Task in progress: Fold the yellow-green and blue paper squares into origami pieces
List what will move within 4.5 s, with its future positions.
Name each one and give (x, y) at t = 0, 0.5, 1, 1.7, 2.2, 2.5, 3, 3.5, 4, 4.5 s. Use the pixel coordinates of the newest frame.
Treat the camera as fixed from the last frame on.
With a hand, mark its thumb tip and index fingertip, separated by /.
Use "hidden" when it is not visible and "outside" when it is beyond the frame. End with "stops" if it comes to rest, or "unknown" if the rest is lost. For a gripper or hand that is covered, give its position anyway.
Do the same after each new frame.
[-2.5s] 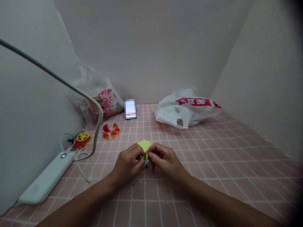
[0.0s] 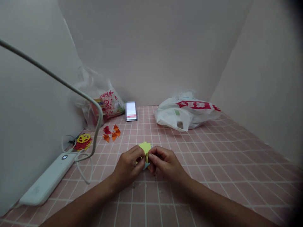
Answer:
right hand: (148, 155)/(149, 161) (148, 156)/(149, 160) (148, 157)/(149, 160) (148, 157)/(148, 160) (149, 155)/(149, 159) (149, 157)/(150, 160) (148, 156)/(147, 159) (145, 161)/(148, 161) (147, 158)/(148, 159) (146, 159)/(149, 160)

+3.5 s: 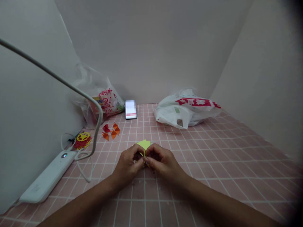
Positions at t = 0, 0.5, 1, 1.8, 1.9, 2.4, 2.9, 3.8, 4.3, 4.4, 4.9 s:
right hand: (144, 159)/(147, 158) (146, 156)/(147, 156) (146, 157)/(149, 157) (144, 157)/(146, 157) (145, 157)/(147, 157) (145, 155)/(147, 155) (146, 155)/(147, 156) stops

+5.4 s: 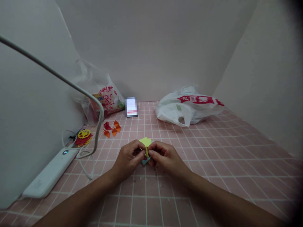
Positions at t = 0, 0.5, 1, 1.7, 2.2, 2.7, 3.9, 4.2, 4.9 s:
folded yellow-green origami paper: (147, 152) (147, 152) (148, 153) (148, 153) (148, 153) (147, 152) (148, 146) (148, 145) (148, 148)
left hand: (145, 151)/(146, 153) (145, 151)/(146, 154) (145, 152)/(146, 154) (145, 151)/(146, 154) (145, 152)/(147, 155) (144, 151)/(146, 154) (143, 148)/(143, 149) (141, 149)/(141, 151) (141, 150)/(151, 147)
right hand: (148, 152)/(148, 155) (148, 152)/(148, 155) (151, 153)/(151, 156) (151, 153)/(151, 157) (150, 154)/(151, 158) (148, 153)/(148, 155) (153, 147)/(154, 150) (152, 147)/(154, 151) (151, 145)/(153, 146)

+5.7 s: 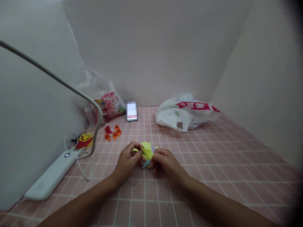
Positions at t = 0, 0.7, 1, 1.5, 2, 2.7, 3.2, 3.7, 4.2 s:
folded yellow-green origami paper: (147, 152) (147, 154) (147, 155) (143, 152) (145, 154) (144, 156) (146, 157) stops
left hand: (144, 151)/(143, 150) (147, 155)/(147, 152) (145, 153)/(146, 154) (140, 149)/(142, 149) (144, 151)/(145, 152) (145, 153)/(144, 153) (146, 154)/(146, 157) stops
right hand: (152, 159)/(153, 162) (148, 159)/(153, 166) (149, 161)/(153, 168) (148, 153)/(151, 162) (147, 151)/(150, 156) (144, 157)/(148, 157) (146, 155)/(150, 158) (144, 156)/(149, 160) (145, 156)/(150, 161)

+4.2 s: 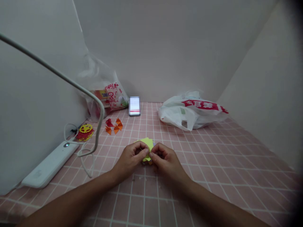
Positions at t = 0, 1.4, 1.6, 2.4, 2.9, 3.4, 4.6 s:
folded yellow-green origami paper: (148, 155) (149, 154) (149, 154) (149, 163) (150, 150) (149, 147) (149, 145)
left hand: (150, 150)/(149, 154) (151, 150)/(150, 153) (151, 151)/(149, 152) (150, 159)/(148, 161) (156, 159)/(152, 146) (149, 150)/(146, 146) (149, 147)/(145, 142)
right hand: (148, 152)/(152, 157) (150, 150)/(153, 155) (150, 152)/(153, 156) (148, 154)/(153, 159) (157, 145)/(159, 152) stops

